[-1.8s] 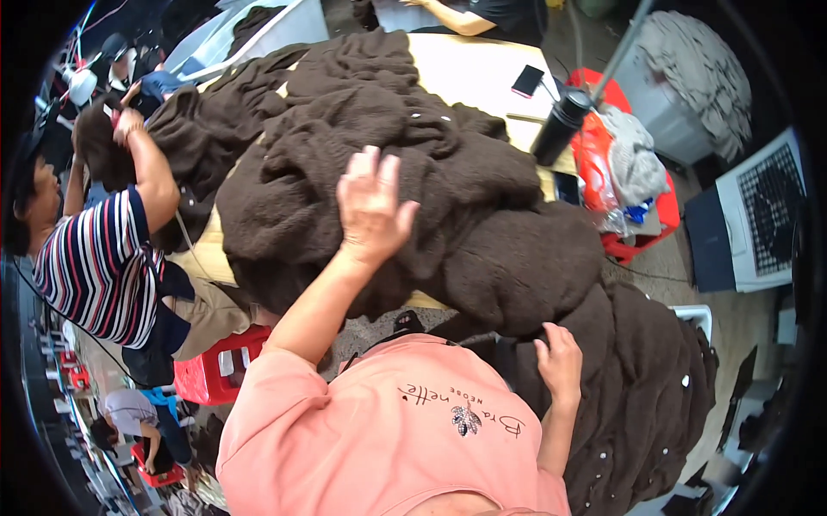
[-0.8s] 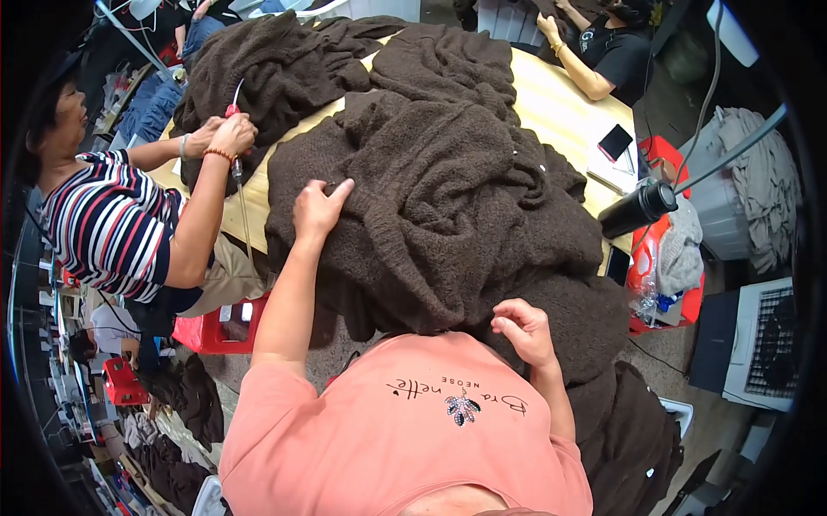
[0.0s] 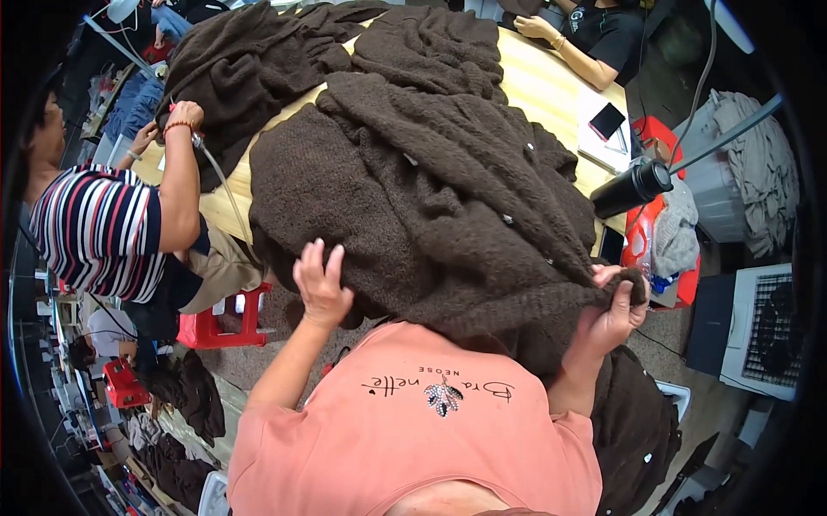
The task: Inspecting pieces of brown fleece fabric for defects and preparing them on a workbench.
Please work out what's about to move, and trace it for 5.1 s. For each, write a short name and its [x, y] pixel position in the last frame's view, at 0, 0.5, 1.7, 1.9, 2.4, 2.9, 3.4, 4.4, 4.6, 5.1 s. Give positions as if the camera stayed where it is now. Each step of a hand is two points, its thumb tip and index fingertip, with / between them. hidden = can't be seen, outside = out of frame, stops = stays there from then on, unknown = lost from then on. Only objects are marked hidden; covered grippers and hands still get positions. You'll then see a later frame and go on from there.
brown fleece cardigan: [472, 219] [471, 274] [462, 193] [456, 197] [457, 200] [459, 201] [449, 202] [448, 203] [450, 202] [454, 198]
left hand: [343, 282]/[342, 253] [114, 73]/[117, 63] [462, 259]/[468, 251] [472, 260]/[474, 261] [476, 271]/[480, 264] [480, 268]/[482, 269] [453, 269]/[462, 263] [447, 266]/[461, 259] [449, 262]/[461, 256] [459, 254]/[463, 248]
right hand: [627, 281]/[618, 272] [680, 430]/[681, 413] [499, 290]/[504, 278] [484, 286]/[483, 275] [489, 286]/[492, 277] [488, 291]/[488, 282] [479, 280]/[476, 269] [473, 272]/[470, 261] [476, 265]/[471, 253] [498, 247]/[501, 238]

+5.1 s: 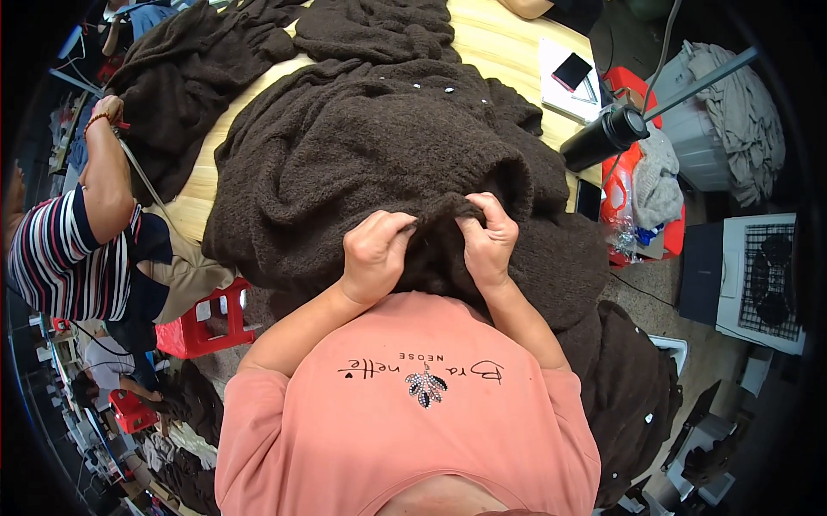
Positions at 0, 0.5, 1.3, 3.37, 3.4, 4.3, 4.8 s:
left hand: [410, 227]/[413, 220] [397, 241]/[393, 234] [378, 224]/[383, 220] [413, 246]/[414, 239] [411, 249]/[413, 241] [398, 246]/[404, 240] [398, 242]/[401, 239]
right hand: [454, 214]/[456, 203] [468, 217]/[467, 203] [457, 292]/[463, 277] [431, 258]/[429, 256] [430, 258]/[428, 255] [433, 252]/[430, 248] [455, 228]/[451, 219]

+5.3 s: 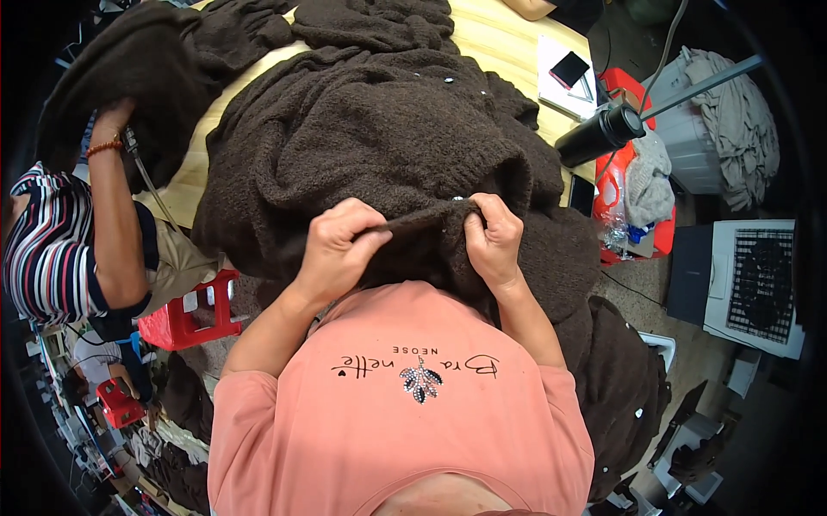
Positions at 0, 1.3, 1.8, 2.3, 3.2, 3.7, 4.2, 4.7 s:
brown fleece cardigan: [394, 163] [409, 159] [423, 175] [401, 158] [401, 157] [404, 158] [405, 160] [401, 169]
left hand: [384, 238]/[381, 232] [371, 206]/[368, 218] [394, 259]/[382, 277] [444, 245]/[435, 259] [407, 248]/[414, 245] [403, 244]/[413, 239] [373, 261]/[367, 256] [341, 276]/[342, 275]
right hand: [475, 211]/[471, 201] [462, 270]/[471, 257] [566, 331]/[586, 318] [447, 268]/[446, 267] [435, 258]/[429, 248] [439, 241]/[437, 233] [457, 245]/[457, 233] [498, 259]/[488, 245]

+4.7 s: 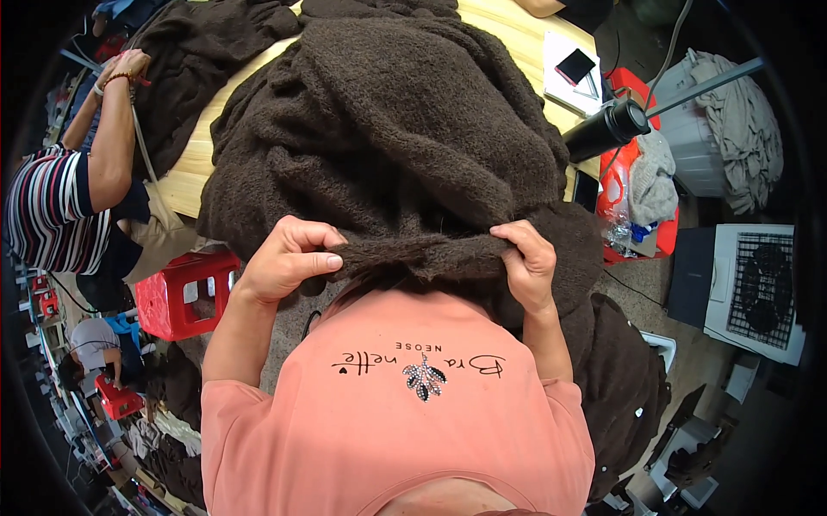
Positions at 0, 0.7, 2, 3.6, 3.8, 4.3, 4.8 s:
brown fleece cardigan: [407, 155] [406, 150] [402, 154] [416, 166] [426, 184] [444, 195] [546, 404]
left hand: [343, 260]/[345, 260] [344, 237]/[342, 234] [420, 238]/[414, 248] [399, 219]/[402, 211] [408, 114]/[416, 101] [396, 229]/[413, 219] [485, 478]/[515, 487]
right hand: [502, 249]/[493, 234] [506, 237]/[510, 225] [434, 250]/[429, 242] [437, 332]/[438, 327] [423, 360]/[429, 352] [401, 361]/[416, 351] [482, 429]/[503, 399]

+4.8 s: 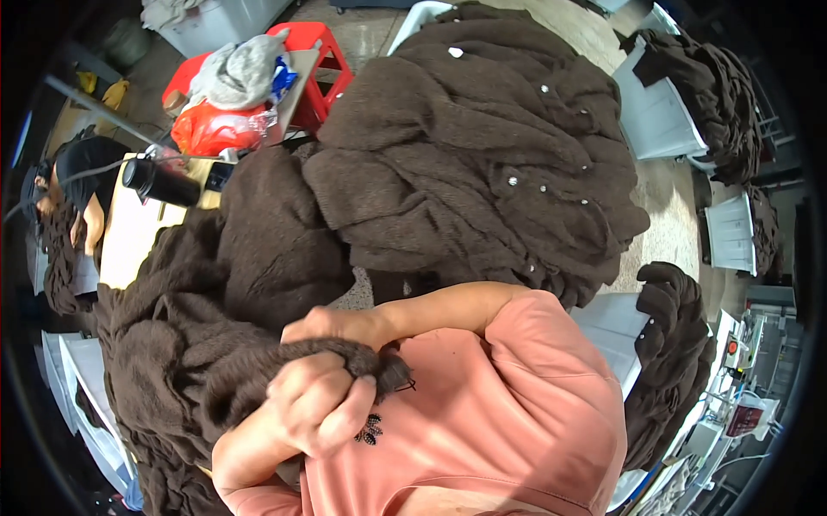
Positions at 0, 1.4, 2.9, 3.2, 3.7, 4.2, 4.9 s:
brown fleece cardigan: [226, 361] [441, 35] [473, 122] [487, 134] [484, 67] [474, 98] [446, 106]
left hand: [358, 399]/[355, 380] outside [364, 72]/[372, 36] [406, 75]/[414, 77] [353, 12]/[359, 2] [391, 97]/[390, 71] [395, 256]/[386, 246]
right hand: [319, 378]/[283, 359] [526, 236]/[524, 211] [524, 218]/[570, 178] [568, 217]/[577, 195] [602, 110]/[610, 83] [566, 142]/[574, 123] [533, 134]/[540, 116]

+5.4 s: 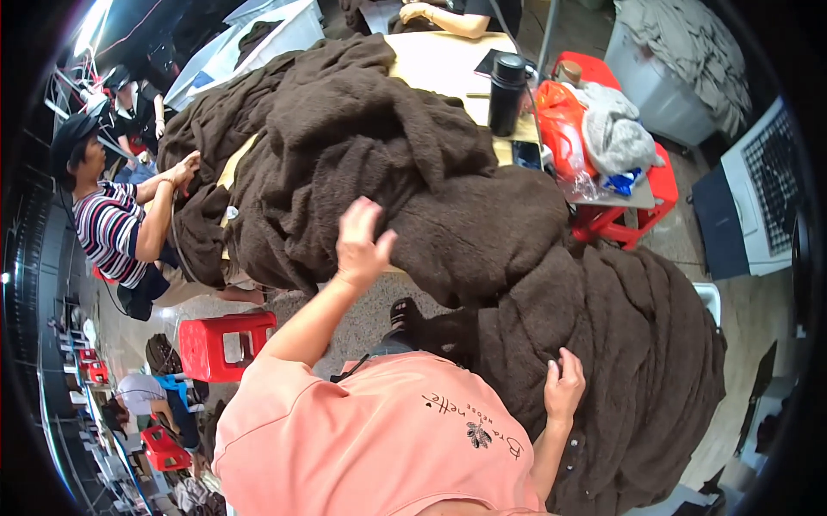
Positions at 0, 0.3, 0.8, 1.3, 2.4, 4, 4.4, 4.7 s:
brown fleece cardigan: [368, 148] [357, 145] [335, 160] [340, 161] [327, 174] [308, 192] [364, 188] [370, 191]
left hand: [388, 235]/[375, 208] [297, 149]/[273, 133] [357, 237]/[360, 225] [286, 194]/[287, 195] [280, 244]/[285, 234] [208, 65]/[209, 53] [299, 144]/[291, 132] [309, 130]/[296, 125]
right hand: [553, 365]/[562, 351] [494, 325]/[499, 310] [380, 217]/[395, 173] [436, 189]/[438, 201] [361, 162]/[347, 156] [485, 279]/[491, 277] [452, 203]/[459, 184] [433, 183]/[438, 170]

